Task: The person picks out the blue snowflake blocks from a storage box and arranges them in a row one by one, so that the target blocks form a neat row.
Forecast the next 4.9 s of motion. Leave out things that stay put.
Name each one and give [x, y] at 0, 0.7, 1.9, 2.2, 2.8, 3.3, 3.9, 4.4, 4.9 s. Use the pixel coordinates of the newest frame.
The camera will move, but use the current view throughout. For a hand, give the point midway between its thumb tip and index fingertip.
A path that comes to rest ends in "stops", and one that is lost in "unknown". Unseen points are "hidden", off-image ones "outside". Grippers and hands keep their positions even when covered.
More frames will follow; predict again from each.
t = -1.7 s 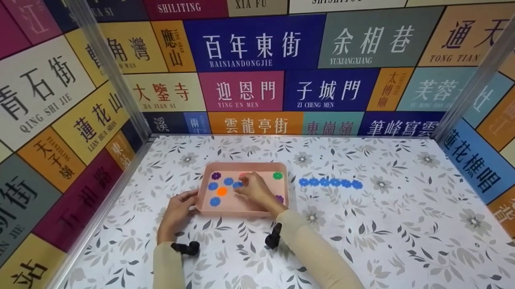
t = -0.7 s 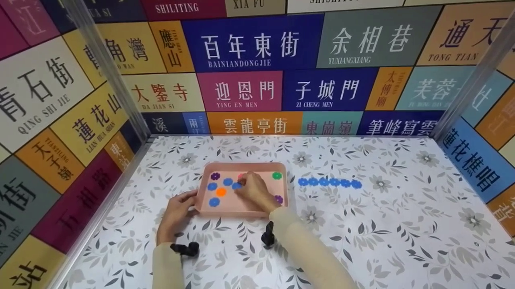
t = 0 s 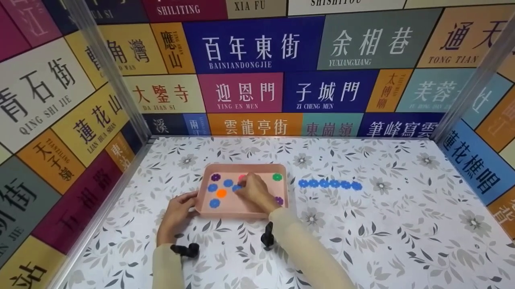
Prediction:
blue snowflake block: [237, 189] [237, 190] [237, 189] [240, 186] [260, 179] [278, 172] [307, 169] [334, 170] [355, 176]
right hand: [242, 185] [243, 188] [243, 187] [245, 183] [264, 177] [284, 170] [312, 166] [339, 168] [361, 174]

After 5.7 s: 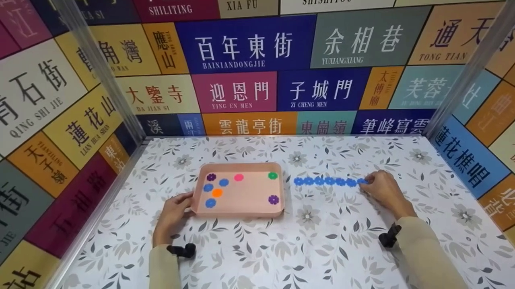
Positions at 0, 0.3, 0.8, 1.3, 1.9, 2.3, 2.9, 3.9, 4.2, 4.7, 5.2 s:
right hand: [367, 179] [366, 179] [345, 171] [311, 171] [271, 177] [252, 183] [231, 192] [217, 196] [215, 198] stops

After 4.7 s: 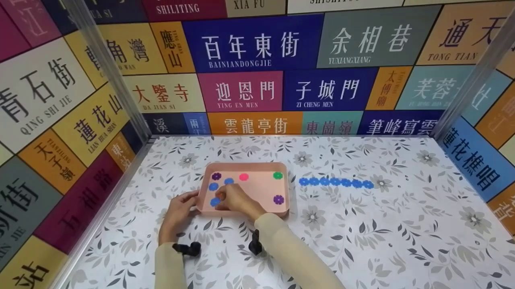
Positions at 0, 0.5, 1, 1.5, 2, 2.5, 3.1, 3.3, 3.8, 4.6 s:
blue snowflake block: [215, 202] [215, 202] [215, 203] [215, 203] [215, 203] [216, 202] [226, 198] [233, 194] [255, 178] [288, 166]
right hand: [220, 198] [220, 199] [221, 200] [221, 200] [221, 200] [221, 199] [230, 195] [237, 191] [261, 176] [294, 163]

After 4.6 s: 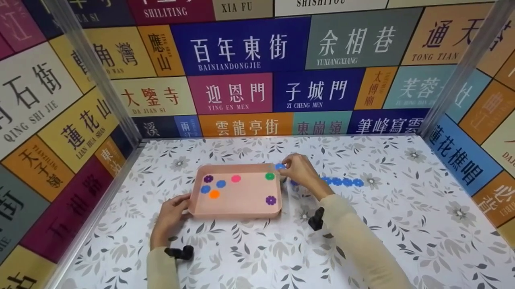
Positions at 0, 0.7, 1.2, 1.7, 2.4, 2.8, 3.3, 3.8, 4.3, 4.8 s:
blue snowflake block: [280, 167] [318, 169] [339, 170] [357, 174] [370, 182] stops
right hand: [285, 164] [323, 165] [344, 167] [361, 172] [375, 179] [374, 180] [371, 173] [348, 154] [309, 150] [276, 155]

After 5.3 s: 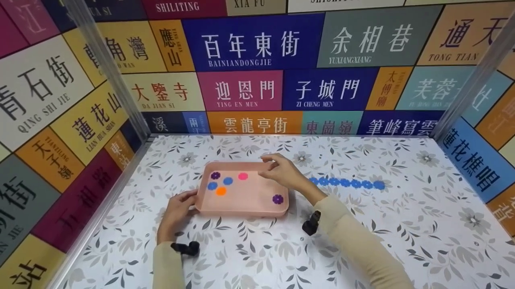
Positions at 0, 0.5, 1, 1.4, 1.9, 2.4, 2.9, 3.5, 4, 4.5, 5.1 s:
blue snowflake block: [228, 181] [228, 181] [228, 181] [228, 181] [228, 181] [228, 181] [227, 182] [227, 183] [227, 183] [229, 184] [238, 181]
right hand: [265, 162] [250, 166] [238, 171] [235, 170] [232, 173] [233, 177] [233, 177] [233, 180] [233, 181] [235, 183] [243, 179]

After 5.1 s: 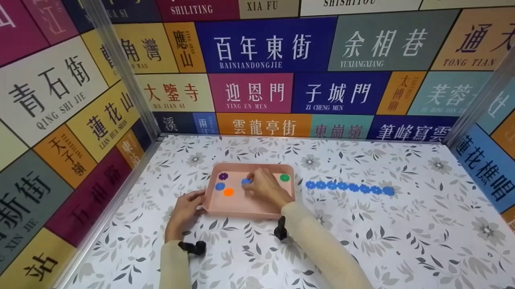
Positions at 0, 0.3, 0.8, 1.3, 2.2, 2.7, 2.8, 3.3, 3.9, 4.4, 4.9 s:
blue snowflake block: [246, 182] [253, 177] [264, 179] [282, 183] [327, 168] [360, 163] [367, 163] [391, 171] [401, 185] [400, 191] [400, 191]
right hand: [251, 180] [258, 177] [270, 178] [289, 182] [333, 166] [366, 161] [373, 161] [396, 169] [406, 182] [406, 188] [405, 189]

